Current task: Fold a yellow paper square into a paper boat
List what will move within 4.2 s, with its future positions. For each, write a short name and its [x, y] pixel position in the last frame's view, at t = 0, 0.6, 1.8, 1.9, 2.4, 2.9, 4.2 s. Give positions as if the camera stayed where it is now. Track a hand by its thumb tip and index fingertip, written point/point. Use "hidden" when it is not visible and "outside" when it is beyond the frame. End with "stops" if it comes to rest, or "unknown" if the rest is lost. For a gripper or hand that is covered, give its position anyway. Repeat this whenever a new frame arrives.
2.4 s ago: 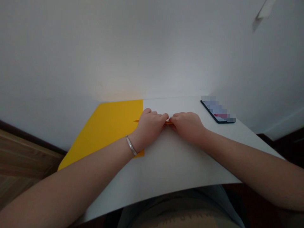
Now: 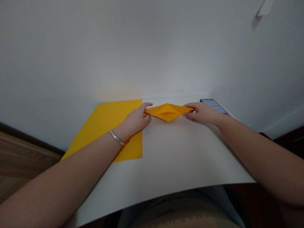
yellow paper boat: [168, 113] [167, 114] [166, 111] [166, 102] [168, 102] [168, 98] [169, 99]
left hand: [150, 115]/[152, 105] [155, 118]/[159, 111] [162, 118]/[163, 113] [164, 116]/[164, 111] [166, 105]/[173, 107] [166, 106]/[172, 106] [162, 103]/[168, 105]
right hand: [184, 116]/[181, 114] [178, 126]/[181, 117] [171, 117]/[170, 114] [171, 114]/[169, 110] [175, 102]/[166, 104] [178, 96]/[167, 99] [177, 105]/[170, 107]

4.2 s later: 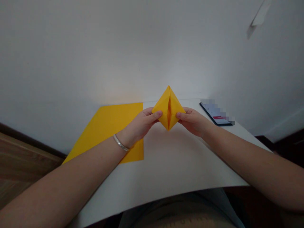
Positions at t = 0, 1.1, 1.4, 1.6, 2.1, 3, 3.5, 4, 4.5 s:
yellow paper boat: [169, 109] [166, 118] [162, 120] [163, 119] [161, 114] [165, 112] [164, 118] [162, 119] [180, 104]
left hand: [164, 112]/[168, 113] [152, 115]/[154, 108] [148, 117]/[151, 110] [149, 117]/[151, 109] [150, 116]/[152, 108] [162, 121]/[162, 111] [150, 120]/[155, 114] [147, 117]/[151, 115] [149, 123]/[151, 116]
right hand: [176, 114]/[170, 115] [176, 122]/[172, 115] [180, 118]/[177, 110] [178, 121]/[179, 117] [173, 117]/[175, 115] [172, 120]/[169, 118] [180, 117]/[177, 109] [179, 119]/[179, 119] [189, 107]/[193, 108]

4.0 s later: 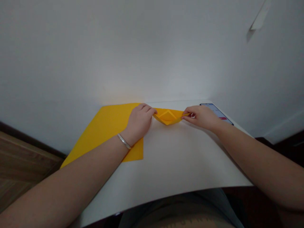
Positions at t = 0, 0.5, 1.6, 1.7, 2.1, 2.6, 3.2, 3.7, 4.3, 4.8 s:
yellow paper boat: [169, 117] [185, 103] [190, 98] [201, 101] stops
yellow paper sheet: [114, 129] [114, 129] [114, 129] [114, 129] [119, 126] [121, 126] [122, 125] [124, 125] [132, 123] [151, 127]
left hand: [152, 115]/[156, 113] [154, 121]/[156, 115] [151, 122]/[149, 118] [152, 122]/[149, 116] [147, 120]/[144, 123] [150, 115]/[149, 115] [159, 114]/[159, 116] [159, 116]/[159, 113] [162, 111]/[160, 110] [159, 121]/[157, 113]
right hand: [183, 117]/[183, 117] [192, 106]/[196, 107] [186, 108]/[189, 106] [181, 115]/[181, 113] [178, 125]/[171, 122] [164, 143]/[155, 140] [152, 146]/[148, 149] [151, 143]/[152, 145] [156, 134]/[158, 138] [189, 134]/[181, 133]

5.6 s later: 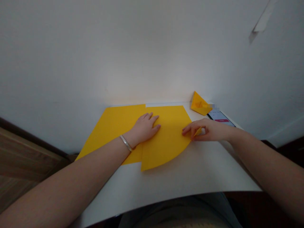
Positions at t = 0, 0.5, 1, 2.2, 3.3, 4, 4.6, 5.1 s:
yellow paper sheet: [167, 133] [175, 124] [178, 125] [183, 129] [183, 132] stops
right hand: [193, 139]/[186, 138] [190, 122]/[189, 122] [192, 123]/[195, 123] [194, 121]/[199, 121] [192, 120]/[195, 113] [189, 121]/[187, 116] [181, 124]/[174, 119] [177, 121]/[170, 113]

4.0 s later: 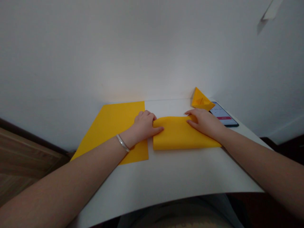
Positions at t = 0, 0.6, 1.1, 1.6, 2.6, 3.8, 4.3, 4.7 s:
yellow paper sheet: [182, 133] [178, 134] [179, 133] [179, 135] [180, 134] [179, 133] [175, 127] [173, 127]
left hand: [163, 128]/[155, 121] [159, 119]/[158, 116] [159, 118]/[158, 116] [163, 121]/[161, 115] [165, 118]/[166, 116] [159, 112]/[163, 112] [151, 108]/[155, 107] [149, 109]/[152, 108]
right hand: [188, 120]/[186, 114] [179, 124]/[172, 118] [175, 121]/[167, 111] [167, 114]/[166, 114] [170, 115]/[165, 114] [171, 113]/[165, 111] [182, 113]/[178, 111] [189, 114]/[188, 113]

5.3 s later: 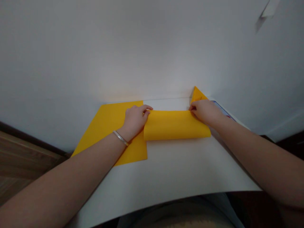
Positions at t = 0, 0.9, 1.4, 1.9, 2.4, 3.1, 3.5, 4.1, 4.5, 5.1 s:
left hand: [148, 111]/[150, 109] [151, 114]/[153, 115] [152, 114]/[153, 115] [162, 125]/[153, 117] [161, 124]/[166, 120] [167, 130]/[167, 121] [168, 134]/[168, 121] [173, 138]/[167, 120] [171, 138]/[167, 120] [158, 141]/[162, 121]
right hand: [194, 110]/[190, 112] [189, 108]/[187, 110] [184, 111]/[187, 112] [176, 119]/[187, 114] [177, 120]/[174, 117] [175, 128]/[172, 117] [176, 132]/[172, 118] [172, 138]/[172, 118] [178, 137]/[175, 117] [193, 137]/[190, 120]

